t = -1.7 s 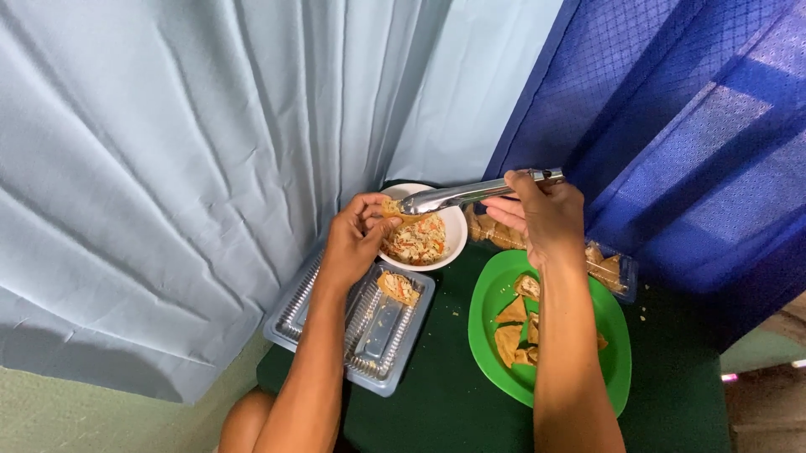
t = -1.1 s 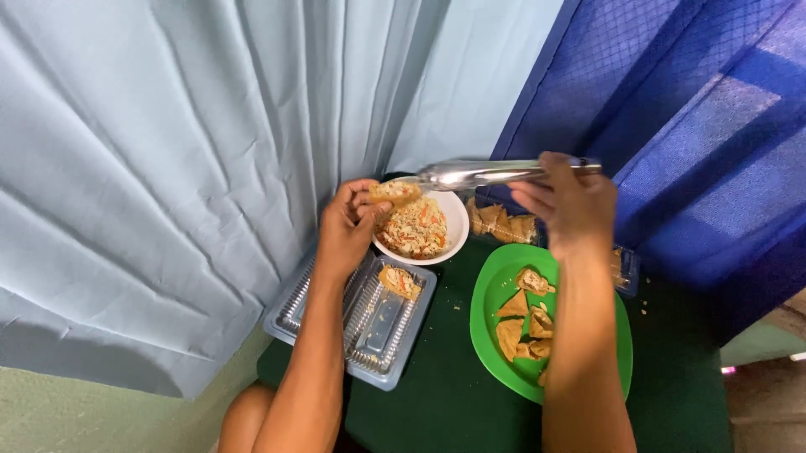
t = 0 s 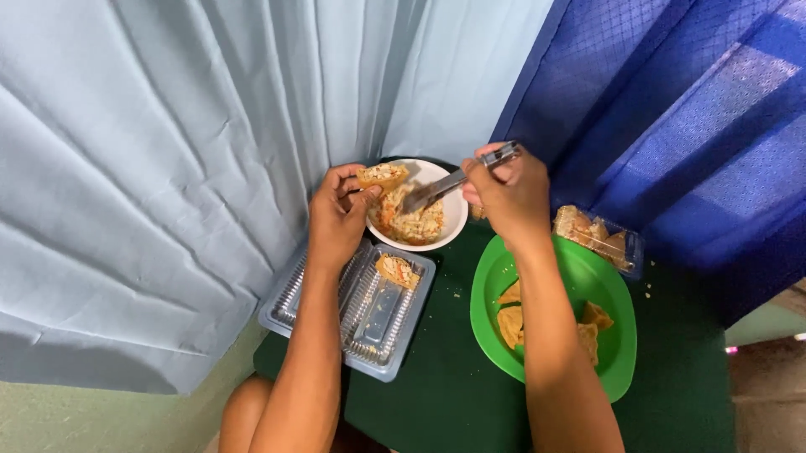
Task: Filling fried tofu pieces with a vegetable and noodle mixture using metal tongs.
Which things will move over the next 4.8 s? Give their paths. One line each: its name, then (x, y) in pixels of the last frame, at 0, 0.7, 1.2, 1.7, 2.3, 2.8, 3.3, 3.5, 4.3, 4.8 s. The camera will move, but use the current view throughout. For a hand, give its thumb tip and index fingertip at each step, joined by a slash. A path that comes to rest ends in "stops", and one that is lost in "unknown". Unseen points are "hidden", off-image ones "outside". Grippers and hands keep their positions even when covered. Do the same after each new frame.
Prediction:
metal tongs: (458, 177) (507, 160) (483, 174) (520, 156) (495, 152) (466, 163) (467, 166) (467, 164) (496, 166) (482, 167)
stuffed fried tofu piece: (383, 176) (383, 176) (385, 177) (393, 186) (396, 184) (395, 181) (397, 184) (398, 187) (391, 178) (394, 181)
left hand: (377, 189)/(363, 169) (377, 187)/(363, 168) (380, 189)/(365, 169) (387, 198)/(378, 169) (390, 198)/(382, 168) (388, 193)/(376, 170) (393, 194)/(381, 173) (394, 196)/(381, 173) (387, 193)/(372, 172) (388, 194)/(374, 173)
right hand: (467, 163)/(477, 159) (517, 149)/(525, 143) (480, 164)/(497, 156) (548, 143)/(554, 133) (525, 138)/(535, 126) (509, 147)/(510, 158) (508, 148)/(509, 158) (510, 147)/(511, 154) (501, 154)/(514, 150) (484, 160)/(495, 154)

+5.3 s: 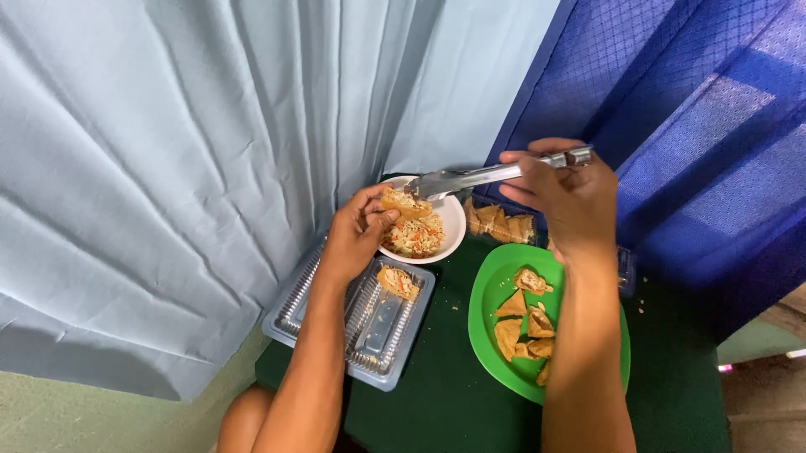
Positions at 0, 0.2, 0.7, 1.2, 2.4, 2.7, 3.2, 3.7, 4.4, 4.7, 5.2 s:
metal tongs: (499, 172) (490, 175) (502, 160) (463, 183) (509, 162) (498, 179) (479, 189) (479, 188) (475, 189) (483, 187) (497, 167)
stuffed fried tofu piece: (403, 204) (404, 204) (403, 198) (402, 201) (394, 196) (384, 192) (388, 193) (389, 193) (389, 194) (391, 197) (397, 199)
left hand: (397, 214)/(393, 185) (398, 214)/(393, 185) (396, 210)/(389, 184) (398, 212)/(386, 191) (390, 208)/(382, 186) (383, 203)/(368, 176) (391, 207)/(374, 176) (385, 207)/(375, 177) (384, 208)/(375, 178) (383, 209)/(375, 177) (396, 215)/(385, 189)
right hand: (528, 160)/(537, 149) (518, 161)/(526, 151) (556, 152)/(550, 153) (502, 168)/(502, 178) (558, 150)/(558, 158) (510, 165)/(523, 164) (481, 179)/(488, 173) (481, 181)/(490, 175) (475, 185)/(482, 175) (482, 181)/(492, 173) (530, 155)/(537, 149)

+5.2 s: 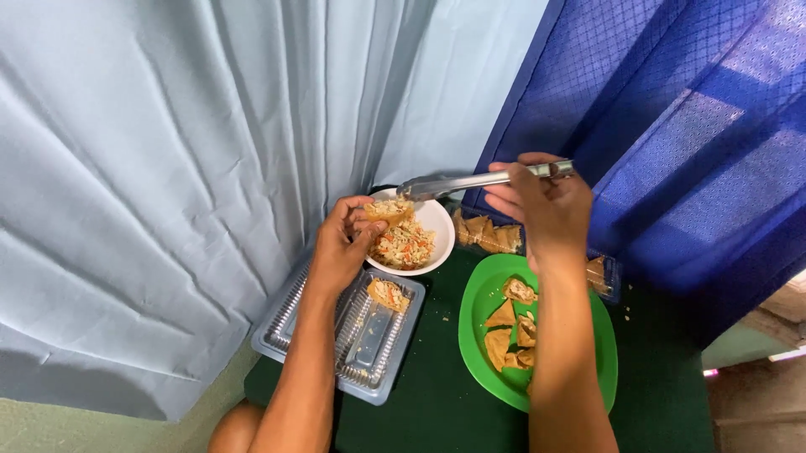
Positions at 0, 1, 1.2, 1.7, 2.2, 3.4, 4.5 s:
metal tongs: (485, 179) (461, 192) (452, 197) (448, 196) (449, 198) (492, 189) (487, 191)
right hand: (517, 167)/(524, 160) (501, 178)/(502, 187) (487, 181)/(489, 189) (482, 180)/(484, 187) (484, 180)/(486, 188) (527, 174)/(530, 181) (492, 185)/(498, 175)

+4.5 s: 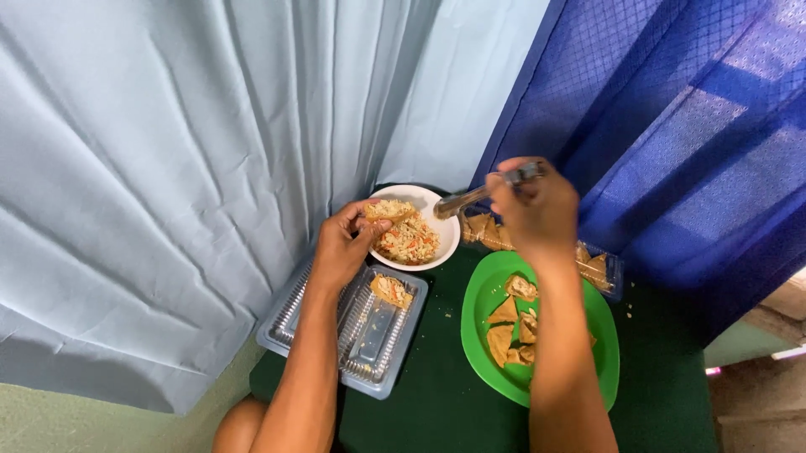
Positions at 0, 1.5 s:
metal tongs: (489, 189) (457, 191)
right hand: (494, 183)/(500, 173) (471, 186)/(482, 169)

